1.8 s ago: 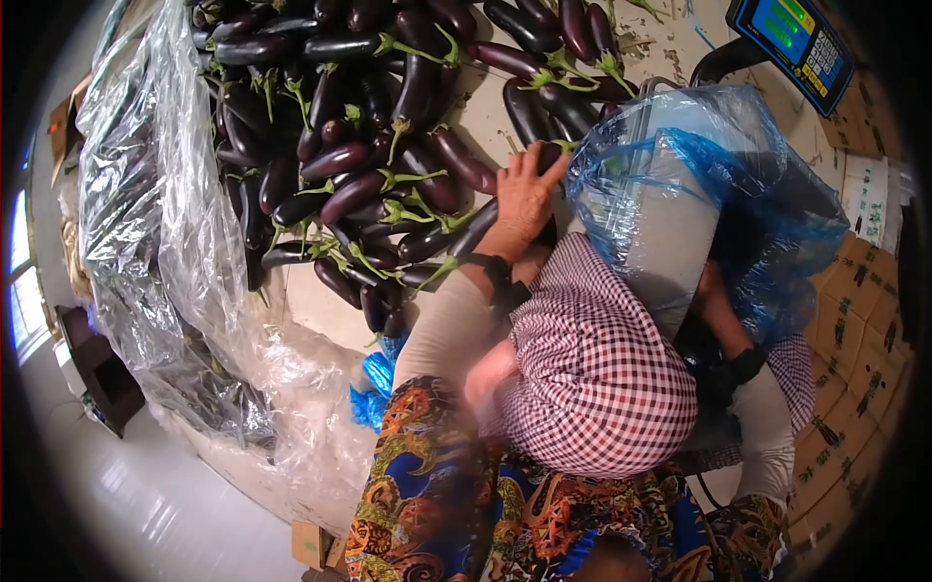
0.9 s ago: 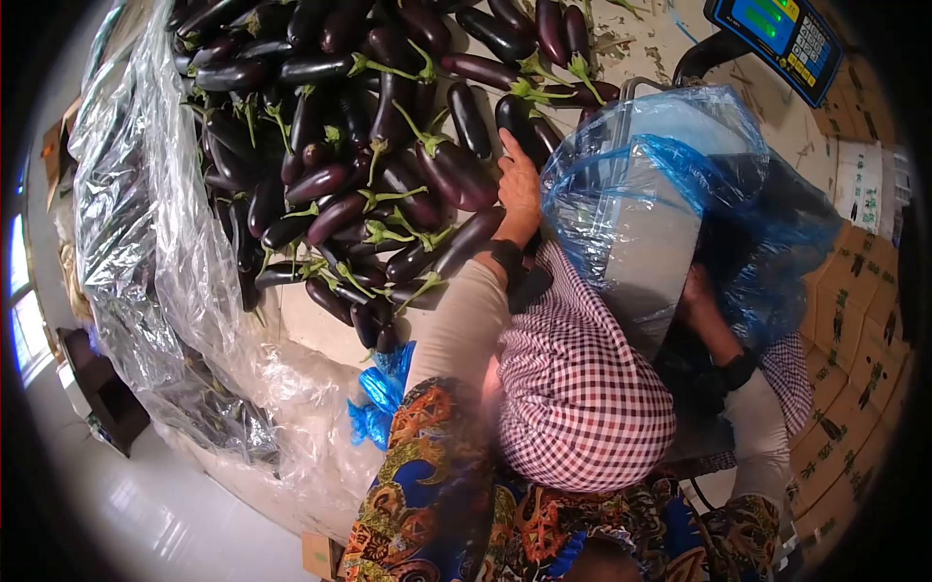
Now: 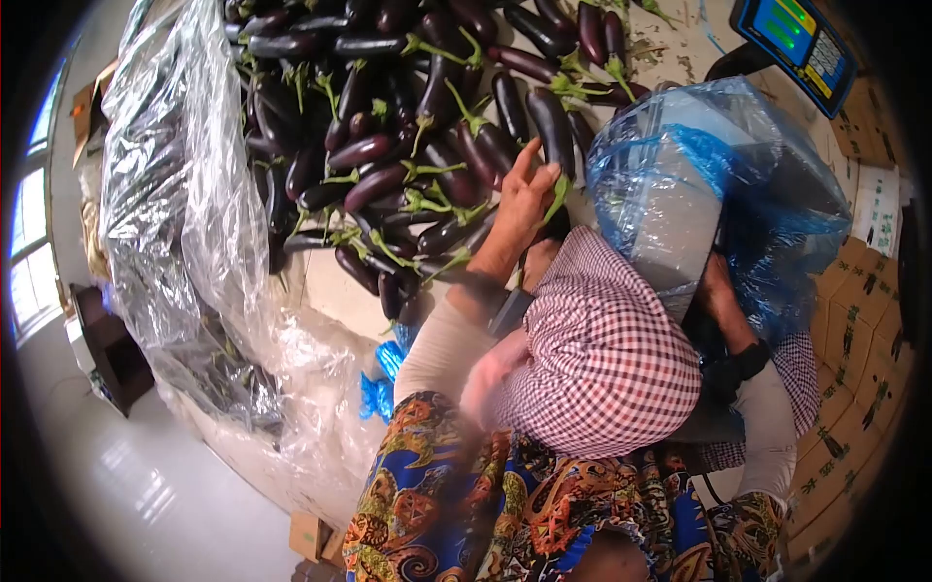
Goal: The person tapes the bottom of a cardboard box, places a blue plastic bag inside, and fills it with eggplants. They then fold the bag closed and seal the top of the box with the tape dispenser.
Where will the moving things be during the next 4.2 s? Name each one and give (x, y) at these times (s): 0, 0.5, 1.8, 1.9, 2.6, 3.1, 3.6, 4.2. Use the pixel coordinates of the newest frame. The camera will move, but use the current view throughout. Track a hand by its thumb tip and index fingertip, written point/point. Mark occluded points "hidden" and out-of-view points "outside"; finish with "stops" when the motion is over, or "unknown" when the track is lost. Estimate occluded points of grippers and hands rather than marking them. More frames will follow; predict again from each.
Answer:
plump dark eggplant: (550, 131) (543, 103) stops
long purple eggplant: hidden (526, 231) (856, 342) (845, 333) (701, 242) hidden hidden hidden
left hand: (557, 171)/(542, 145) (510, 260)/(505, 227) (780, 405)/(774, 314) (764, 410)/(782, 329) (524, 255)/(528, 247) (512, 279)/(520, 273) (374, 278)/(377, 269) (349, 244)/(335, 230)

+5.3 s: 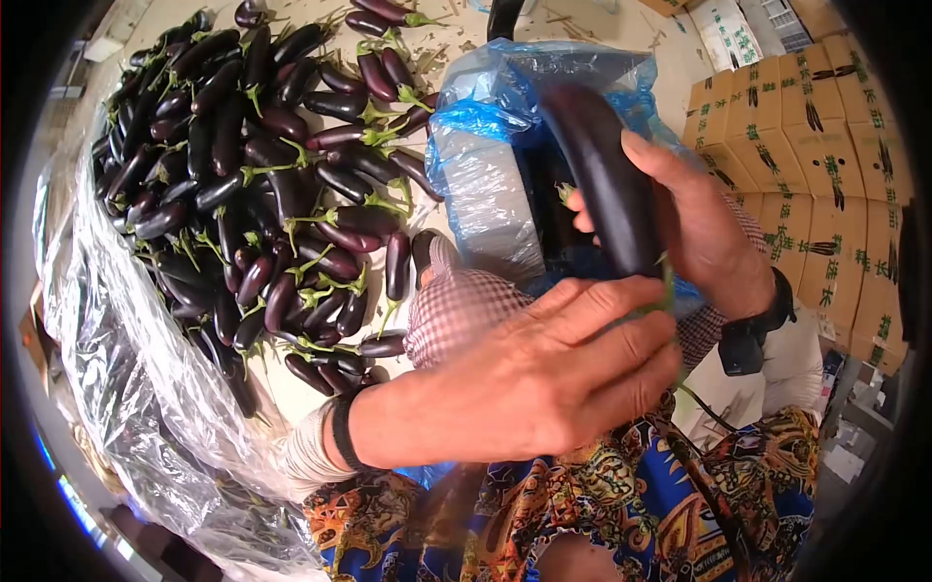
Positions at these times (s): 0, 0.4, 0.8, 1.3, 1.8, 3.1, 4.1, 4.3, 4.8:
glossy dark eggplant: (606, 179) (591, 156) (586, 159) (590, 173) (582, 157) hidden hidden hidden (578, 162)
thick dark eggplant: (249, 329) (249, 329) (249, 329) (249, 329) (249, 329) (249, 329) (259, 329) (265, 337) (320, 308)
slender reddish purple eggplant: (280, 301) (280, 301) (280, 301) (280, 301) (280, 301) (286, 291) (346, 358) stops
left hand: (608, 392)/(659, 352) (408, 269)/(407, 247) (400, 299)/(400, 285) (392, 334)/(392, 321) (412, 354)/(406, 344) (294, 327)/(265, 316) (266, 347)/(236, 336) (281, 349)/(262, 350) (311, 362)/(281, 320)
right hand: (644, 112)/(578, 154) (579, 155)/(591, 142) (584, 195)/(591, 174) (622, 266)/(624, 242) (566, 208)/(584, 212) (622, 271)/(618, 258) (612, 264)/(613, 254) (622, 259)/(620, 242) (605, 164)/(592, 164)

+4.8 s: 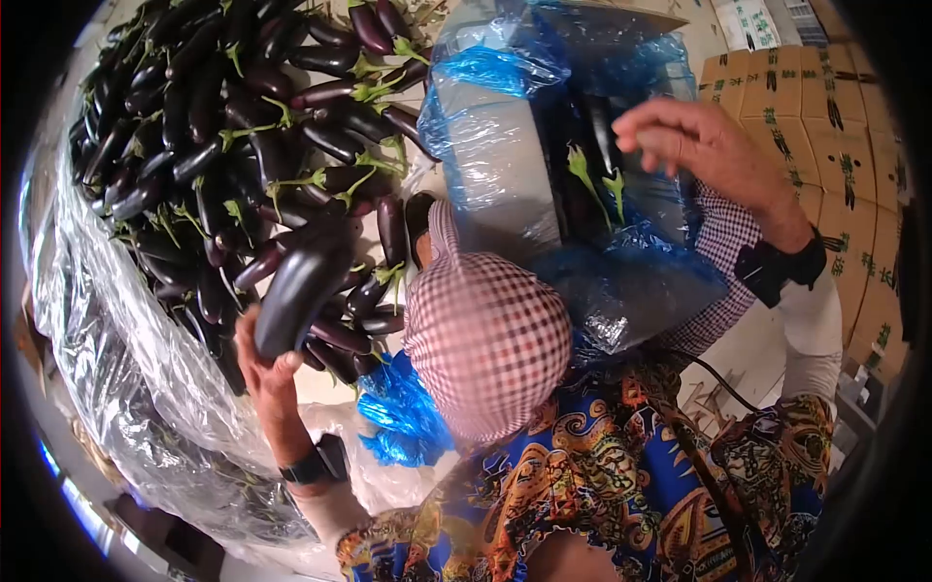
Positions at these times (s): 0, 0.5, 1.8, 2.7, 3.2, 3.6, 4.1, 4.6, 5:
thick dark eggplant: (303, 288) (652, 209) (604, 177) hidden hidden hidden hidden hidden hidden
dark purple eggplant: hidden hidden (322, 238) (266, 285) (583, 172) (680, 234) (624, 200) (622, 212) (617, 202)
left hand: (295, 353)/(261, 303) (453, 151)/(445, 86) (316, 265)/(289, 247) (226, 321)/(229, 309) (450, 67)/(474, 63) (451, 160)/(451, 150) (394, 234)/(401, 221) (342, 214)/(343, 207) (327, 160)/(328, 151)
right hand: (641, 136)/(622, 133) (675, 206)/(630, 190) (567, 207)/(562, 177) (565, 209)/(562, 199) (603, 218)/(545, 119) (661, 216)/(651, 191) (595, 177)/(612, 143) (606, 189)/(603, 144) (609, 188)/(606, 140)

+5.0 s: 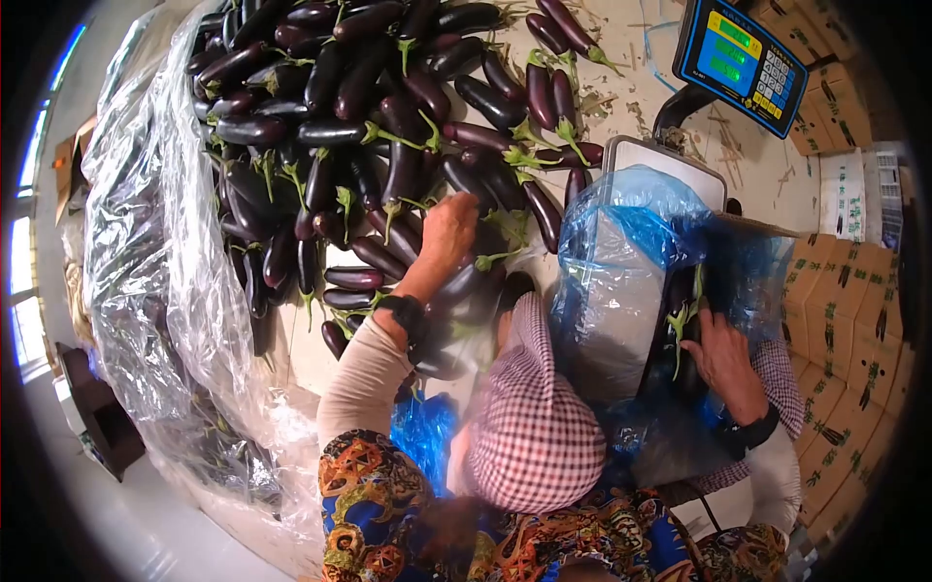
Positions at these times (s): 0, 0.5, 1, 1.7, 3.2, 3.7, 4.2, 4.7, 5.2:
reddish purple eggplant: (572, 156) (572, 156) (577, 138) (572, 128) (687, 361) (698, 348) hidden hidden hidden
long dark purple eggplant: (319, 182) (319, 182) (319, 182) (319, 182) (319, 182) (319, 182) (319, 182) (332, 194) (385, 277)
left hand: (472, 211)/(474, 202) (550, 171)/(557, 147) (543, 148)/(541, 135) (554, 160)/(544, 140) (517, 310)/(514, 296) (441, 319)/(446, 305) (308, 238)/(295, 232) (340, 219)/(328, 219) (347, 325)/(379, 296)
right hand: (690, 344)/(705, 304) (686, 343)/(703, 303) (683, 341)/(700, 302) (686, 341)/(704, 301) (671, 360)/(691, 372) (667, 356)/(684, 369) (682, 393)/(689, 396) (660, 383)/(668, 385) (678, 355)/(680, 345)

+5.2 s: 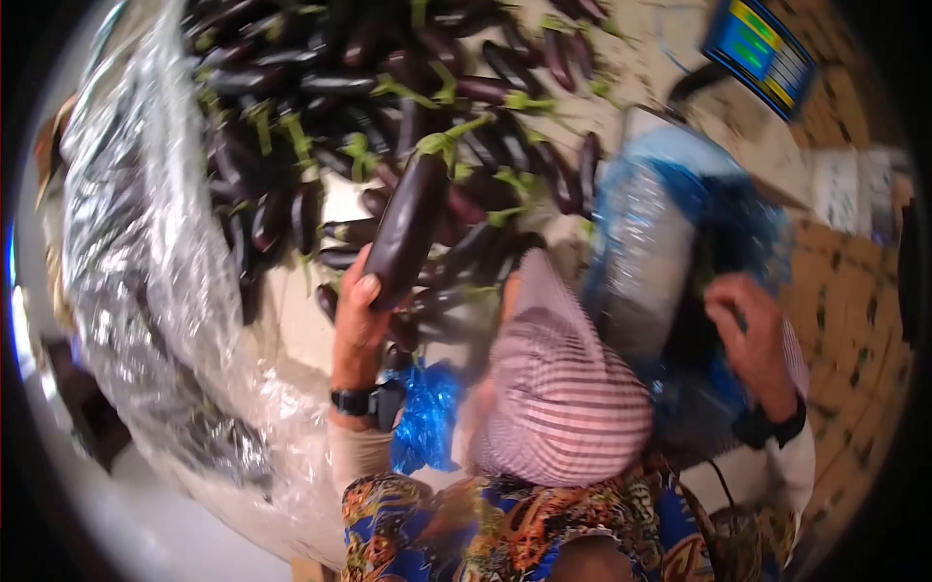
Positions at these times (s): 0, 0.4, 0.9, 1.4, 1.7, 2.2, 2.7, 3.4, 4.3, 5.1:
long dark purple eggplant: (408, 226) (746, 350) (731, 268) (726, 256) (728, 251) (730, 267) stops
large purple eggplant: hidden hidden hidden hidden (264, 224) (277, 210) (374, 252) (751, 273) (717, 255) (718, 254)
long-stemmed dark eggplant: hidden hidden hidden hidden hidden hidden hidden hidden (240, 253) (293, 215)
left hand: (367, 278)/(397, 249) (747, 380)/(743, 288) (587, 255)/(579, 236) (500, 264)/(503, 254) (336, 244)/(337, 236) (290, 226)/(265, 227) (331, 299)/(347, 262) (616, 244)/(609, 228) (329, 233)/(328, 223) (287, 190)/(284, 193)
right hand: (714, 308)/(717, 299) (751, 409)/(755, 344) (723, 304)/(733, 290) (713, 278)/(725, 244) (724, 273)/(737, 236) (726, 282)/(735, 240) (770, 277)/(765, 264) (744, 295)/(746, 275) (720, 261)/(734, 233) (783, 293)/(789, 276)

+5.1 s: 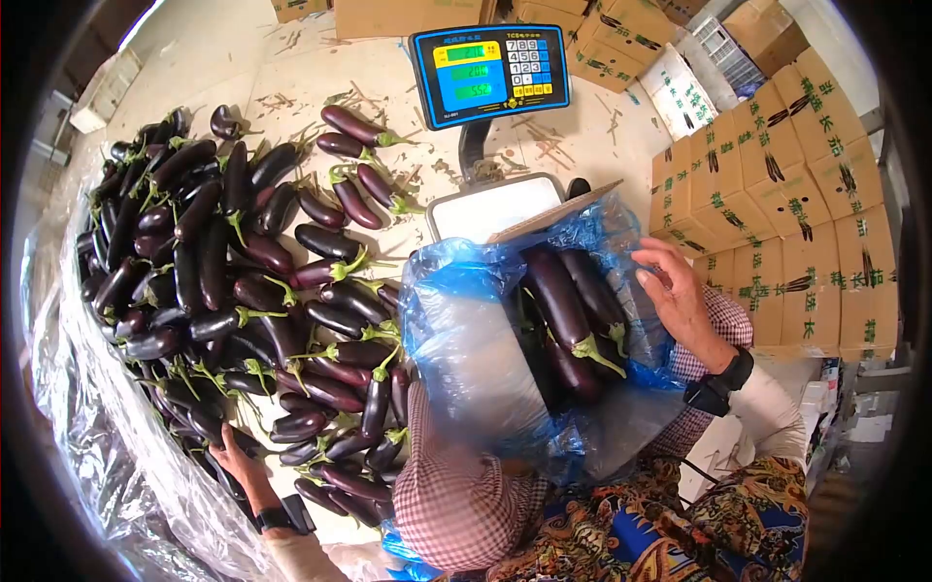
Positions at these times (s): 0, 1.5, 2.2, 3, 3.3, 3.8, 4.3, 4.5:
long-stemmed dark eggplant: (239, 441) (578, 348) (569, 320) (576, 319) (511, 278) (289, 334) (298, 326) hidden
left hand: (222, 426)/(223, 427) (583, 356)/(548, 339) (573, 327)/(532, 309) (588, 318)/(539, 299) (513, 280)/(472, 254) (304, 362)/(279, 350) (308, 343)/(295, 332) (377, 300)/(358, 273)
right hand: (644, 277)/(640, 257) (638, 326)/(631, 314) (645, 344)/(634, 330) (631, 341)/(623, 325) (648, 314)/(635, 299) (638, 296)/(636, 291) (601, 351)/(604, 330) (617, 319)/(623, 295)

